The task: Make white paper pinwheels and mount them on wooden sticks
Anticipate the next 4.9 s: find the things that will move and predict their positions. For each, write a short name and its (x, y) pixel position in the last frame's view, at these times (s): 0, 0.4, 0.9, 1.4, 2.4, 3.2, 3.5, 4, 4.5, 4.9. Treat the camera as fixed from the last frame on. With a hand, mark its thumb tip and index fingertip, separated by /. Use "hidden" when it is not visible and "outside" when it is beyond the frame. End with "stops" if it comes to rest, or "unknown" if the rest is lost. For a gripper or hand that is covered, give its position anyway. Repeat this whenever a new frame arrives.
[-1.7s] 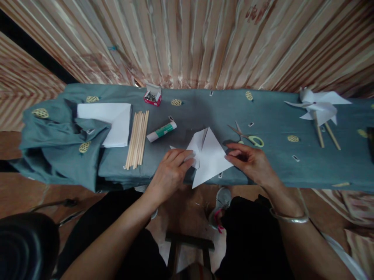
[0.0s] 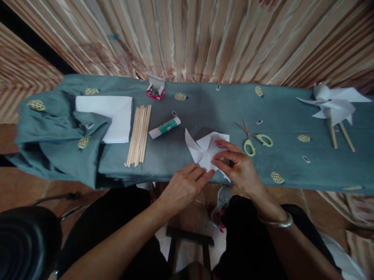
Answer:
right hand: (213, 161)/(212, 161) (210, 159)/(209, 160) (209, 158)/(210, 160) (208, 158)/(210, 159) (210, 159)/(205, 157) (212, 169)/(200, 156) (212, 166)/(199, 157) (218, 165)/(204, 157) (214, 166)/(201, 156) (218, 163)/(204, 156)

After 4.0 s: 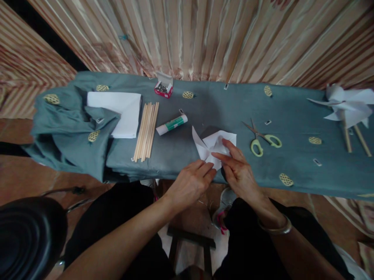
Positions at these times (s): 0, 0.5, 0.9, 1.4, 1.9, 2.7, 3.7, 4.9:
white paper pinwheel: (211, 152) (210, 151) (210, 150) (215, 151) (220, 157) (219, 153) (216, 151) (215, 150)
left hand: (211, 179)/(214, 174) (211, 179)/(213, 174) (210, 178)/(214, 174) (211, 177)/(217, 170) (206, 160)/(209, 158) (215, 174)/(214, 173) (215, 174)/(213, 175) (213, 173)/(214, 170)
right hand: (224, 163)/(210, 155) (220, 164)/(207, 153) (224, 162)/(210, 153) (232, 138)/(226, 126) (244, 157)/(241, 150) (250, 167)/(241, 160) (229, 161)/(224, 162) (222, 157)/(217, 158)

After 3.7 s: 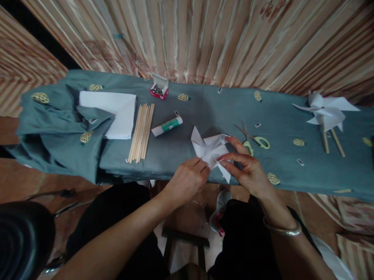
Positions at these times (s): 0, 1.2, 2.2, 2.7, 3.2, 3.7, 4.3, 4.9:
left hand: (209, 174)/(207, 175) (207, 173)/(208, 171) (207, 173)/(209, 169) (208, 173)/(208, 169) (206, 175)/(208, 171) (206, 175)/(208, 171) (205, 172)/(211, 167) (205, 172)/(210, 166)
right hand: (222, 162)/(217, 162) (216, 158)/(210, 159) (215, 158)/(206, 152) (213, 159)/(203, 149) (217, 162)/(202, 150) (219, 164)/(204, 150) (219, 162)/(206, 153) (218, 161)/(204, 150)

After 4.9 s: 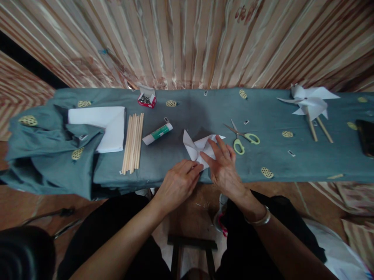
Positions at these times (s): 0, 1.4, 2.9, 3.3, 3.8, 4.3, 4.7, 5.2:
left hand: (198, 175)/(203, 168) (194, 168)/(199, 161) (189, 163)/(193, 155) (188, 163)/(192, 156) (190, 162)/(194, 154) (187, 162)/(191, 154) (184, 156)/(187, 150) (183, 155)/(181, 138)
right hand: (211, 162)/(196, 154) (215, 162)/(201, 154) (212, 160)/(197, 154) (208, 162)/(191, 154) (214, 161)/(200, 150) (210, 160)/(196, 153) (218, 160)/(204, 152) (214, 155)/(219, 141)

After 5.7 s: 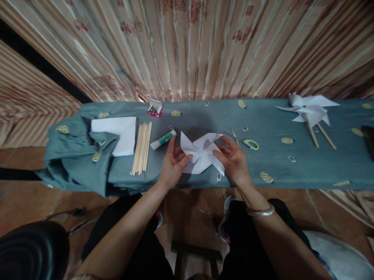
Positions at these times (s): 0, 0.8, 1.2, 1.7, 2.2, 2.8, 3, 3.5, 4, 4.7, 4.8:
white paper pinwheel: (202, 153) (189, 148) (186, 149) (177, 149) (139, 140) (144, 144) (144, 144) (143, 142) (172, 142) (181, 139) (182, 140)
left hand: (193, 155)/(175, 135) (189, 151)/(179, 141) (184, 153)/(175, 138) (176, 154)/(168, 138) (139, 144)/(135, 136) (142, 148)/(140, 137) (142, 148)/(140, 138) (142, 146)/(140, 139) (171, 146)/(161, 133) (182, 142)/(175, 133) (182, 142)/(175, 133)
right hand: (212, 151)/(218, 137) (206, 148)/(210, 133) (217, 140)/(219, 136) (190, 125)/(191, 124) (153, 112)/(152, 115) (152, 112)/(151, 111) (153, 112)/(151, 111) (162, 111)/(164, 112) (211, 155)/(211, 157) (211, 157)/(207, 156) (212, 157)/(208, 157)

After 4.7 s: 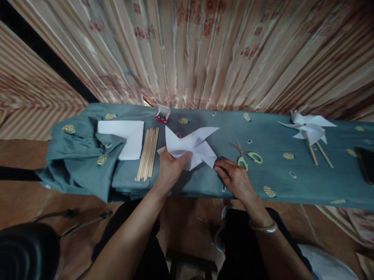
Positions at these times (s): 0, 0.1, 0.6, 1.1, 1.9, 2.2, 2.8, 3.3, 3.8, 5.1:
white paper pinwheel: (191, 149) (192, 150) (189, 149) (189, 149) (189, 149) (189, 149) (192, 151) (203, 157) (206, 159) (207, 161)
small metal thumbtack: hidden hidden (216, 165) (214, 163) (216, 164) (220, 167) (215, 169) (207, 171) stops
left hand: (193, 152)/(185, 141) (193, 152)/(185, 141) (190, 152)/(183, 142) (190, 153)/(181, 141) (190, 153)/(179, 139) (190, 153)/(179, 140) (192, 154)/(186, 143) (204, 161)/(197, 147) (205, 165)/(198, 145) (207, 168)/(202, 149)
right hand: (218, 167)/(213, 166) (219, 168)/(214, 167) (222, 167)/(216, 165) (219, 167)/(213, 168) (218, 166)/(215, 167) (224, 167)/(220, 166) (224, 170)/(221, 169) (210, 173)/(207, 172) stops

